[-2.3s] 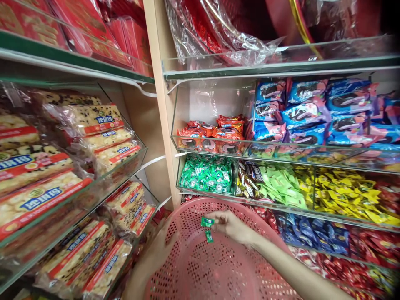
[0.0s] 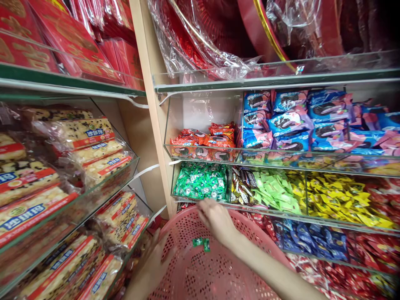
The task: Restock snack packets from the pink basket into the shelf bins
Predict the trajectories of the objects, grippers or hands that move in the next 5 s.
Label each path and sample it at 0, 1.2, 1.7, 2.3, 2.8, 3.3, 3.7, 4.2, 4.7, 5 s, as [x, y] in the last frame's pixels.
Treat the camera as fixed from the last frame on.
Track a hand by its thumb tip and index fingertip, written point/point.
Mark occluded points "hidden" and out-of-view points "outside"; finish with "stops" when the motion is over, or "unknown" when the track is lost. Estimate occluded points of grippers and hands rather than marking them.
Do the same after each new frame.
green candy packet: hidden [206, 198] [202, 203] [201, 245] [198, 249] stops
right hand: [200, 210]/[199, 213] [207, 194]/[208, 195] [206, 199]/[207, 202] [202, 246]/[201, 243] [201, 248]/[199, 244] [201, 245]/[201, 241] [208, 191]/[207, 195] [217, 191]/[210, 189] [212, 187]/[206, 187] [211, 206]/[207, 196]

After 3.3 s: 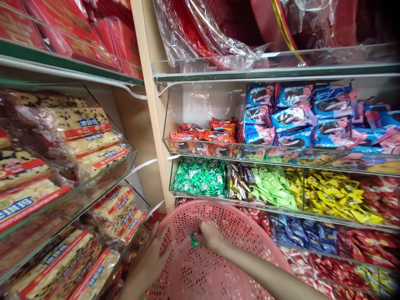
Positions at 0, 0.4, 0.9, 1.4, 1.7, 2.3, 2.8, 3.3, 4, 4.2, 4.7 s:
green candy packet: hidden hidden hidden hidden [202, 205] [199, 219] [202, 236] stops
right hand: [198, 239]/[198, 235] [207, 186]/[206, 190] [216, 186]/[209, 185] [212, 182]/[205, 183] [210, 201]/[205, 191] [205, 213]/[206, 214] [208, 231]/[209, 230] [207, 233]/[208, 233] [204, 224]/[211, 234] [197, 225]/[203, 237] [213, 178]/[212, 179]

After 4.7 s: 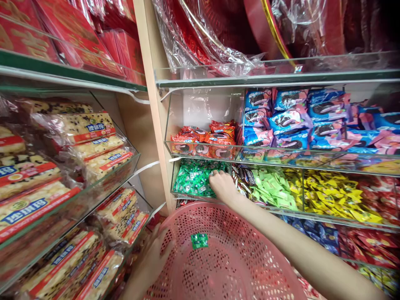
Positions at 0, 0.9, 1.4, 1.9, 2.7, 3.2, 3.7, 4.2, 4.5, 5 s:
green candy packet: hidden [205, 188] [207, 201] [206, 207] [203, 236] [202, 251] stops
green candy packet: hidden hidden hidden hidden hidden hidden hidden [205, 188] [201, 195] [197, 237]
right hand: [214, 179]/[213, 180] [209, 185]/[205, 187] [213, 203]/[212, 197] [210, 209]/[209, 204] unknown

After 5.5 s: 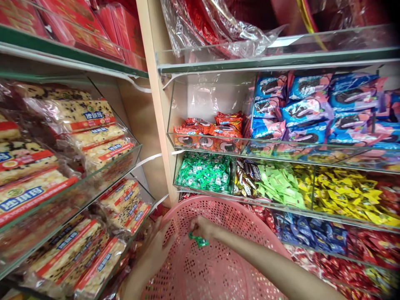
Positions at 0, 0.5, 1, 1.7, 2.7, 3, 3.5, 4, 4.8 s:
green candy packet: hidden hidden hidden hidden hidden hidden hidden [219, 193] [208, 230]
left hand: [175, 235]/[172, 222] [175, 234]/[171, 222] [172, 225]/[172, 216] [166, 221]/[168, 218] stops
right hand: [195, 236]/[191, 234] [196, 226]/[193, 224] [205, 212]/[203, 215] [212, 185]/[209, 187] [226, 177]/[223, 179] [224, 178]/[221, 179] [226, 175]/[224, 174] [222, 189]/[224, 191] [212, 234]/[210, 232]

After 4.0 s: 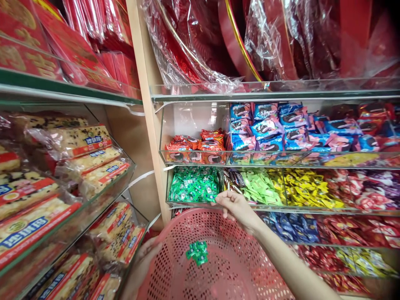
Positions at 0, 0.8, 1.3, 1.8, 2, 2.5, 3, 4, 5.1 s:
pink plastic basket: [216, 263] [217, 274] [215, 270] stops
green candy packet: [214, 203] [205, 247] [202, 253] [202, 254] [202, 254] hidden hidden hidden hidden
green candy packet: hidden hidden hidden hidden hidden hidden hidden [204, 217] [198, 246]
right hand: [215, 198]/[217, 201] [210, 250]/[208, 248] [204, 251]/[203, 249] [203, 245]/[206, 248] [203, 245]/[205, 246] [210, 189]/[210, 188] [209, 189]/[208, 184] [204, 212]/[200, 205] [192, 233]/[197, 239]

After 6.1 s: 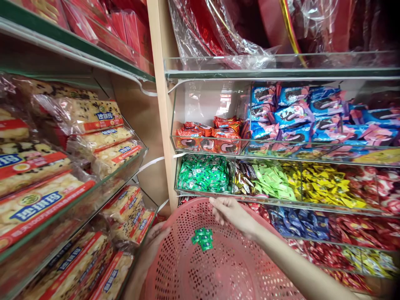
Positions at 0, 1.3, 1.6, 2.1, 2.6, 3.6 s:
green candy packet: hidden [208, 179] [196, 213] [209, 223] [209, 229] [211, 232]
right hand: [210, 199]/[215, 212] [205, 181]/[207, 176] [198, 216]/[197, 209] [212, 227]/[210, 221] [215, 232]/[210, 227] [204, 223]/[204, 222]

